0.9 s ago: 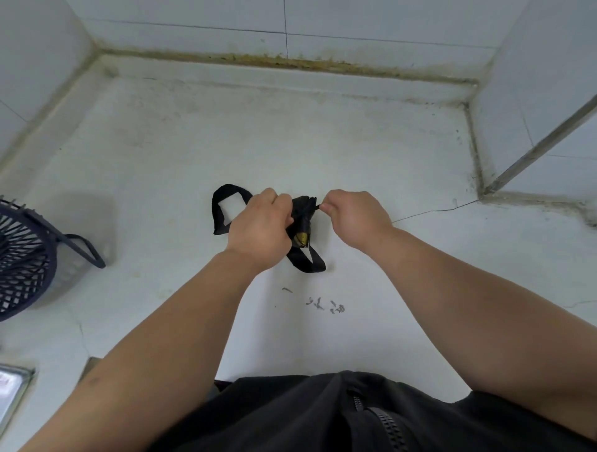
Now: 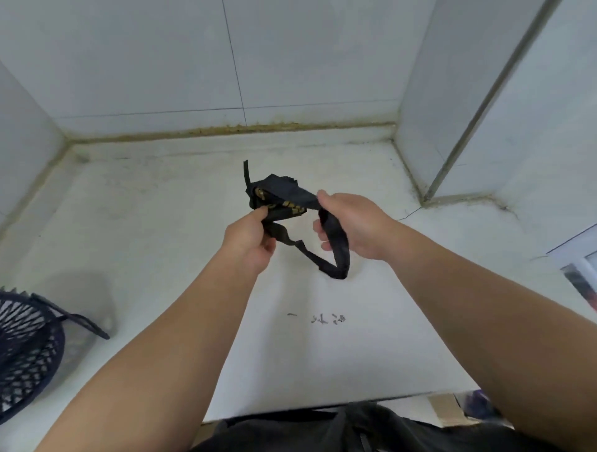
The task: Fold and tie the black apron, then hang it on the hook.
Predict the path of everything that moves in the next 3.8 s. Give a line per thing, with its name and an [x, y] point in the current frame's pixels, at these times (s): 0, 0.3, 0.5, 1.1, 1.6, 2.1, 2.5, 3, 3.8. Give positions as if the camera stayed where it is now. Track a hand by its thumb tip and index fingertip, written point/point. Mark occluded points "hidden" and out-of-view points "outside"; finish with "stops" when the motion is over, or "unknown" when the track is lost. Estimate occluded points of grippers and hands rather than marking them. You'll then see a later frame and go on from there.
rolled black apron with yellow print: [275, 199] [291, 202] [326, 251] [499, 288] outside outside outside outside outside
left hand: [270, 212]/[273, 209] [300, 208]/[300, 205] [340, 261]/[304, 252] [493, 170]/[517, 176] outside unknown
right hand: [312, 198]/[314, 216] [371, 208]/[379, 216] [376, 201]/[385, 213] outside outside unknown

